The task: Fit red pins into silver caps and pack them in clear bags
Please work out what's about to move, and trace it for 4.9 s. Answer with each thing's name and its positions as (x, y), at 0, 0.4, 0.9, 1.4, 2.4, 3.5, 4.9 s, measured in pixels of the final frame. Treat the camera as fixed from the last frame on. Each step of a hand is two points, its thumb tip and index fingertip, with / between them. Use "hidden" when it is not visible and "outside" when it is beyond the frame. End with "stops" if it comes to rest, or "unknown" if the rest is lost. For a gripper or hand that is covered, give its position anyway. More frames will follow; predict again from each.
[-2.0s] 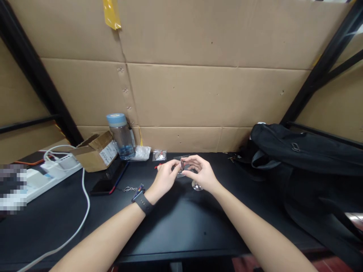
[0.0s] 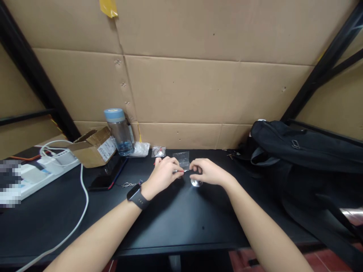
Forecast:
silver cap with red pins: (181, 172) (181, 173) (172, 157) (182, 160) (192, 157) (198, 170) hidden
round silver cap: (196, 182) (196, 181) (194, 153) (185, 160) (194, 156) (199, 169) hidden
small clear plastic bag: (181, 159) (181, 159) (181, 159) (181, 159) (183, 162) (187, 168) (186, 173)
left hand: (184, 173)/(184, 175) (182, 171)/(185, 174) (174, 156)/(173, 157) (182, 161)/(181, 161) (181, 167)/(184, 165) (189, 186)/(197, 181) (181, 186)/(190, 182)
right hand: (192, 177)/(191, 173) (198, 180)/(198, 180) (196, 153)/(197, 156) (187, 162)/(187, 161) (192, 164)/(190, 152) (196, 180)/(198, 172) (190, 169)/(191, 165)

